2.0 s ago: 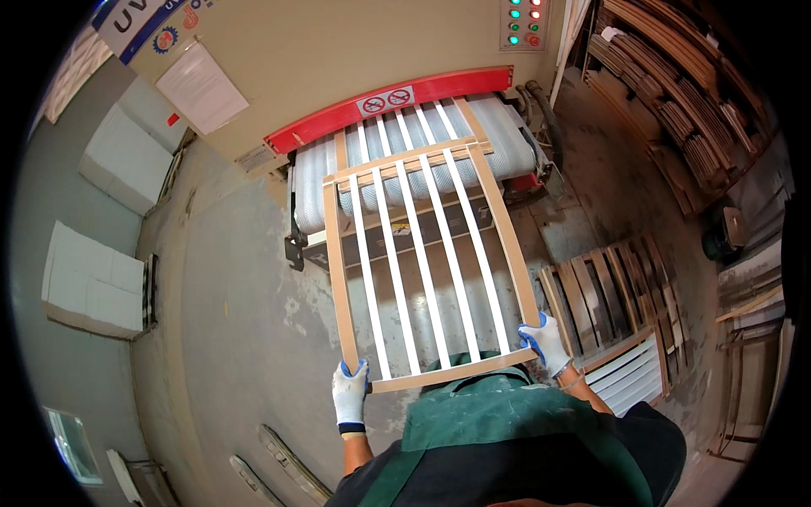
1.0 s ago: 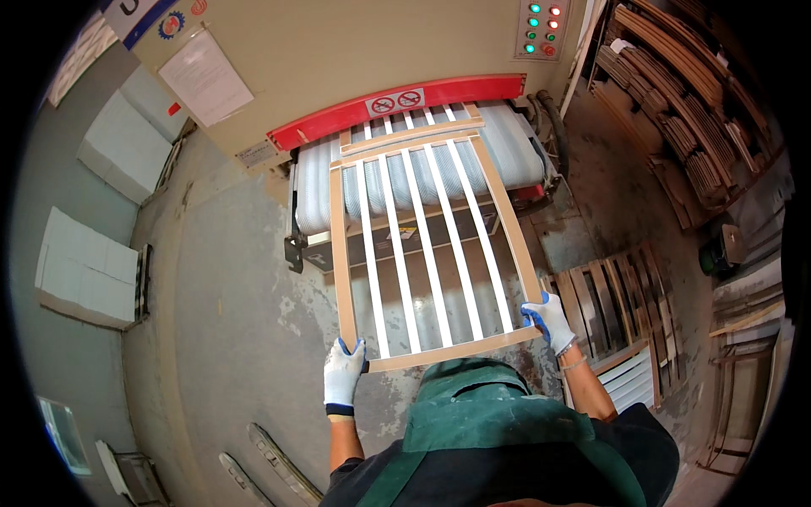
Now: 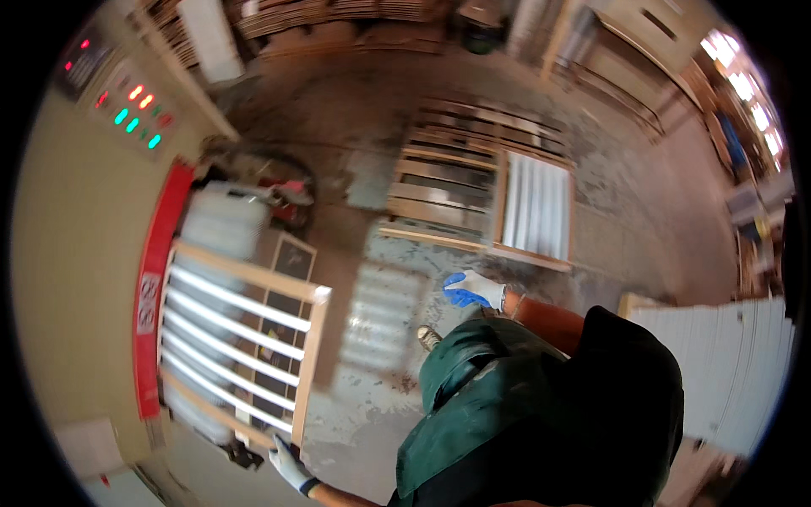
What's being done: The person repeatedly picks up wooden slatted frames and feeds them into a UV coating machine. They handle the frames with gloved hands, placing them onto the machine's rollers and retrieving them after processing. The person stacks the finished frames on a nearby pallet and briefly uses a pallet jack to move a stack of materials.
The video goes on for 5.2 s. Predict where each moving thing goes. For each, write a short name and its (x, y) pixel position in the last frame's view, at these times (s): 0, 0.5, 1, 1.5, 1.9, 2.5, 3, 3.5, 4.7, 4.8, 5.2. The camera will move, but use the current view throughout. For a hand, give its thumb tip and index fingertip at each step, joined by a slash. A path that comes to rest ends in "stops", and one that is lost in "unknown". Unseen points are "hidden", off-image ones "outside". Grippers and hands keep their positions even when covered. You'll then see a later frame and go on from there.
wooden frame with white slats: (238, 345) (181, 331) (181, 331) (181, 331) (181, 331) (181, 331) (181, 331) hidden hidden hidden hidden
wooden frame with white slats: (535, 207) (535, 207) (535, 207) (536, 197) (545, 185) (444, 210) (291, 359) (255, 357) (244, 347) (248, 353) (284, 372)
left hand: (272, 437)/(277, 437) (324, 436)/(328, 448) (486, 258)/(470, 256) (490, 244)/(481, 243) (496, 226)/(485, 229) (438, 352)/(428, 359) (369, 450)/(368, 452) (328, 450)/(334, 454) (295, 448)/(305, 446) (304, 453)/(315, 452) (349, 463)/(350, 466)
right hand: (445, 287)/(442, 288) (558, 301)/(557, 307) (557, 266)/(568, 266) (556, 262)/(561, 264) (577, 249)/(578, 247) (556, 243)/(556, 232) (407, 284)/(404, 269) (352, 286)/(355, 275) (327, 280)/(329, 282) (335, 287)/(338, 287) (387, 312)/(384, 310)

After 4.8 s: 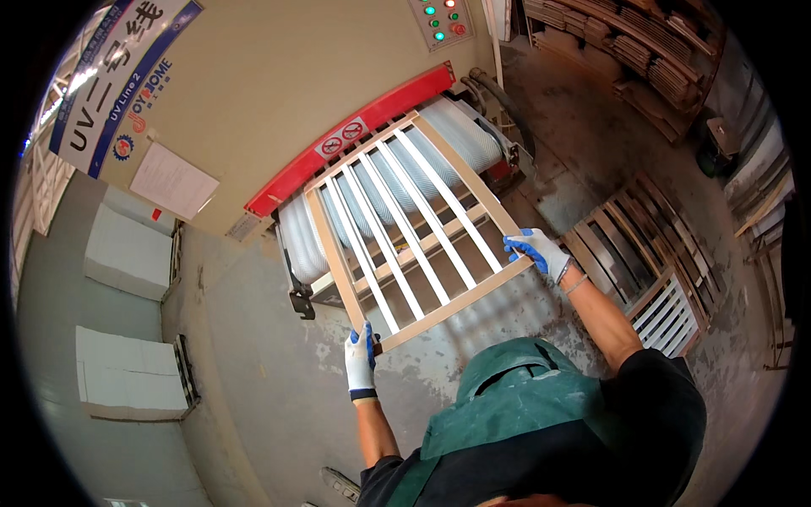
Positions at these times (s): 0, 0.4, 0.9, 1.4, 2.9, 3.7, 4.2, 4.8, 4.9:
wooden frame with white slats: (412, 224) (424, 257) (428, 272) (428, 276) (411, 238) (379, 226) (355, 172) stops
left hand: (366, 325)/(372, 334) (383, 365)/(379, 370) (393, 384)/(387, 388) (396, 388)/(390, 392) (375, 342)/(366, 345) (339, 314)/(340, 317) (423, 374)/(419, 381) (614, 338)/(603, 328) (610, 338)/(602, 329)
right hand: (508, 238)/(507, 241) (525, 284)/(524, 283) (534, 312)/(535, 307) (537, 320)/(539, 314) (511, 259)/(510, 261) (584, 373)/(585, 369) (603, 429)/(600, 438) (631, 390)/(636, 398) (630, 391)/(633, 398)

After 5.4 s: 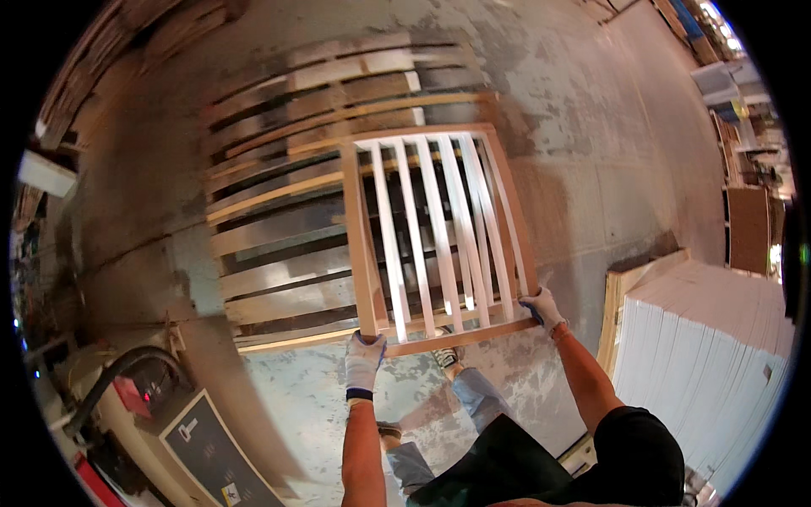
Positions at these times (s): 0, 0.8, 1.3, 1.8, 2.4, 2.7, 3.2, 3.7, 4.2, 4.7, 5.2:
wooden frame with white slats: (441, 238) outside outside outside outside outside outside outside outside outside outside
left hand: (384, 335)/(375, 338) outside outside outside outside outside outside outside outside outside outside
right hand: (519, 297)/(523, 291) outside/(473, 491) outside outside outside outside outside outside outside outside outside

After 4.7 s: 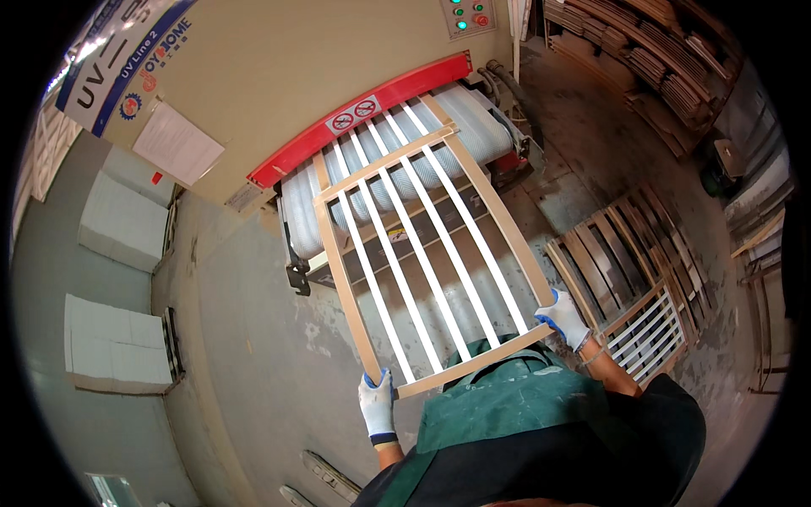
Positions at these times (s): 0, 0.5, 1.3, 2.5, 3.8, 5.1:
wooden frame with white slats: (431, 256) (425, 246) (415, 212) (493, 208) stops
wooden frame with white slats: (642, 340) (642, 340) (642, 340) (642, 340) (654, 338) (447, 235)
left hand: (385, 372)/(384, 377) (383, 357)/(374, 362) (364, 313)/(360, 323) (542, 344)/(530, 334) (624, 327)/(614, 323) (402, 345)/(402, 355)
right hand: (537, 312)/(543, 301) (533, 295)/(534, 286) (541, 266)/(536, 263) (606, 422)/(603, 428) (645, 396)/(645, 398) (553, 268)/(559, 262)

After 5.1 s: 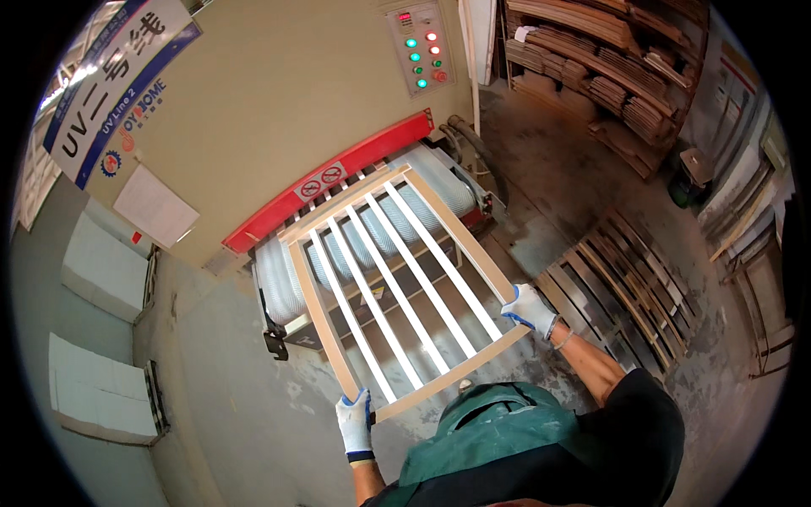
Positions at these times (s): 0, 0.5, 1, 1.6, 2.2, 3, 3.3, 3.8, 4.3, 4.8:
wooden frame with white slats: (399, 289) (371, 271) (369, 263) (370, 264) (382, 300) (408, 330) (413, 331) (397, 319) (381, 296) (374, 274)
wooden frame with white slats: hidden hidden (339, 260) (344, 225) (344, 225) (344, 225) (344, 225) (344, 225) (344, 225) hidden
left hand: (364, 392)/(366, 401) (336, 372)/(340, 382) (335, 366)/(333, 358) (328, 356)/(341, 367) (338, 401)/(351, 415) (358, 428)/(371, 438) (359, 425)/(372, 434) (352, 410)/(365, 420) (338, 389)/(348, 399) (340, 371)/(339, 375)
right hand: (503, 309)/(509, 302) (470, 287)/(473, 283) (473, 273)/(474, 273) (472, 281)/(474, 281) (494, 327)/(495, 326) (506, 358)/(506, 353) (502, 357)/(503, 352) (497, 335)/(497, 335) (488, 301)/(484, 303) (492, 278)/(486, 280)

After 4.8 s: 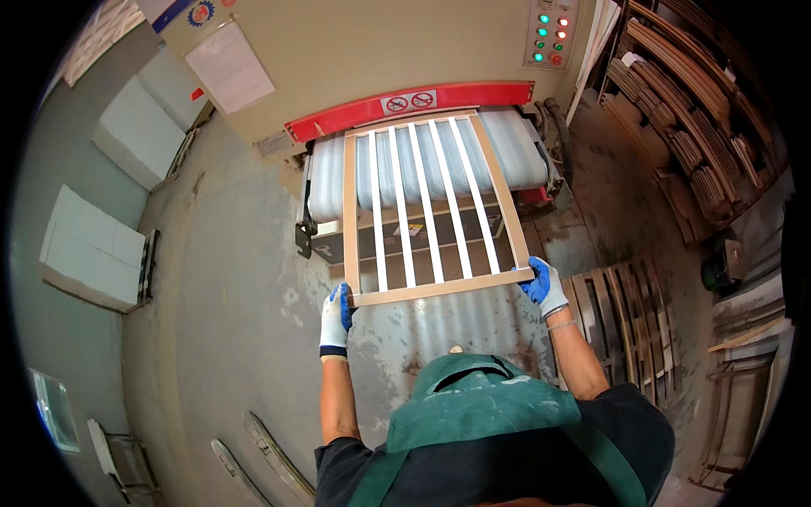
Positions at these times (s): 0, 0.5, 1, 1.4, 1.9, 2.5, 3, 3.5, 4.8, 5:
wooden frame with white slats: (431, 203) (424, 182) (411, 173) (411, 173) (411, 173) (411, 173) (411, 173) hidden hidden hidden
left hand: (354, 290)/(350, 294) (335, 281)/(347, 280) (432, 329)/(443, 332) (452, 370)/(447, 353) (418, 400)/(420, 391) (329, 470)/(341, 450) (348, 467)/(348, 450) (341, 470)/(345, 461) outside outside
right hand: (532, 257)/(525, 258) (534, 232)/(520, 233) (476, 311)/(473, 311) (445, 361)/(440, 338) (428, 390)/(427, 404) (394, 368)/(385, 381) (349, 433)/(349, 450) (341, 448)/(344, 463) outside outside

